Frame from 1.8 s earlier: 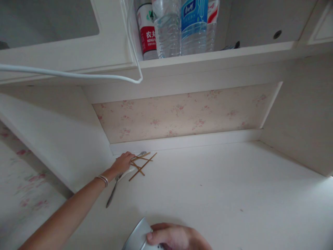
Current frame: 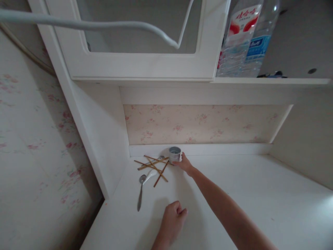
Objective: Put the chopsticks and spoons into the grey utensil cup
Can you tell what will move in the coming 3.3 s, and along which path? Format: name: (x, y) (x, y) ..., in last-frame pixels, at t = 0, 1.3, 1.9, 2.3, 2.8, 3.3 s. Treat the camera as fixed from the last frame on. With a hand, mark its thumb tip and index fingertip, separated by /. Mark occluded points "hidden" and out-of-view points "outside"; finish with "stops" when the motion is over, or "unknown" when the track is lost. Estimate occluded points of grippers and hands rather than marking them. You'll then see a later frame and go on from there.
left hand: (185, 211)/(179, 215) (188, 213)/(181, 219) (190, 214)/(183, 219) stops
right hand: (173, 162)/(180, 152) (197, 216)/(189, 210) (198, 217)/(189, 206) (198, 218)/(189, 206) (199, 219)/(189, 210) (198, 218)/(190, 210)

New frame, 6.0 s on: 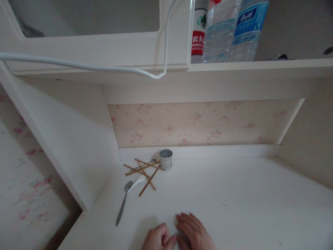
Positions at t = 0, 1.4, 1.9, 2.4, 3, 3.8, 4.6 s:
grey utensil cup: (166, 160) (166, 160) (166, 160) (166, 160) (166, 160) (173, 172) (216, 241)
dark wooden chopstick: (136, 170) hidden hidden (126, 199) (120, 230) (114, 237) (122, 239)
wooden chopstick: (148, 164) hidden hidden (151, 197) (157, 242) stops
wooden chopstick: (146, 175) hidden hidden (139, 213) outside outside outside
dark wooden chopstick: (150, 180) hidden hidden (148, 205) outside outside outside
wooden chopstick: (142, 167) hidden hidden (137, 201) (144, 239) (140, 240) (147, 241)
wooden chopstick: (143, 169) hidden hidden (138, 203) (143, 243) (138, 244) (147, 244)
large metal spoon: (124, 202) hidden hidden (110, 230) outside outside outside
metal spoon: (145, 165) hidden hidden (150, 194) (151, 235) (146, 237) (152, 237)
right hand: (179, 238)/(175, 228) (183, 232)/(177, 231) (186, 228)/(180, 229) (187, 228)/(182, 234) (187, 216)/(182, 220) (177, 172)/(177, 171) outside/(223, 244)

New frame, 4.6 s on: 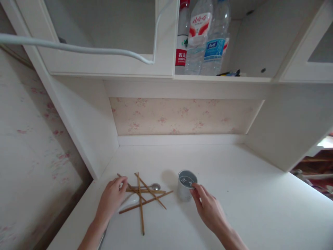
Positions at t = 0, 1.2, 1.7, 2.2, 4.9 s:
dark wooden chopstick: (129, 185) (162, 147) (183, 164) (185, 165) (191, 170)
wooden chopstick: (150, 191) (150, 191) (150, 191) (150, 191) (205, 160)
left hand: (127, 181)/(128, 180) (168, 154)/(167, 154) (187, 165)/(188, 169) (189, 168)/(190, 172) unknown
right hand: (193, 192)/(190, 187) (204, 181)/(203, 177) (203, 181)/(202, 178) (202, 182)/(201, 178) (206, 156)/(201, 157)

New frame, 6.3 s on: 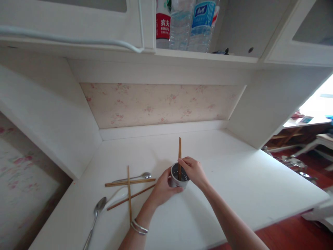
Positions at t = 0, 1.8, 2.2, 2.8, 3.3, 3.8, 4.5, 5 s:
wooden chopstick: (130, 196) (140, 189) (159, 142) (179, 157) (179, 159) (180, 159) (174, 151) (173, 145)
left hand: (184, 190)/(178, 168) (137, 181)/(137, 185) (162, 149)/(161, 145) (180, 158)/(180, 160) (180, 161)/(180, 162) (181, 162)/(180, 162) (176, 150)/(175, 149) (175, 145)/(173, 145)
right hand: (180, 159)/(178, 165) (179, 185)/(179, 169) stops

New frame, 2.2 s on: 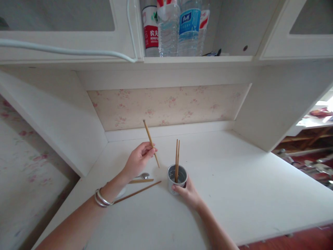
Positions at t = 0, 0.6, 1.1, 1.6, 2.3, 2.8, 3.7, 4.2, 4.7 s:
wooden chopstick: (151, 143) (173, 158) (175, 160) (175, 160) (167, 152) (165, 146) (170, 149) (175, 159) (176, 161)
left hand: (154, 150)/(154, 146) (175, 159)/(176, 161) (175, 163)/(176, 163) (176, 163)/(176, 163) (168, 151)/(169, 151) (167, 146)/(167, 147) (172, 152)/(168, 143) (176, 165)/(178, 163) (175, 182)/(171, 165)

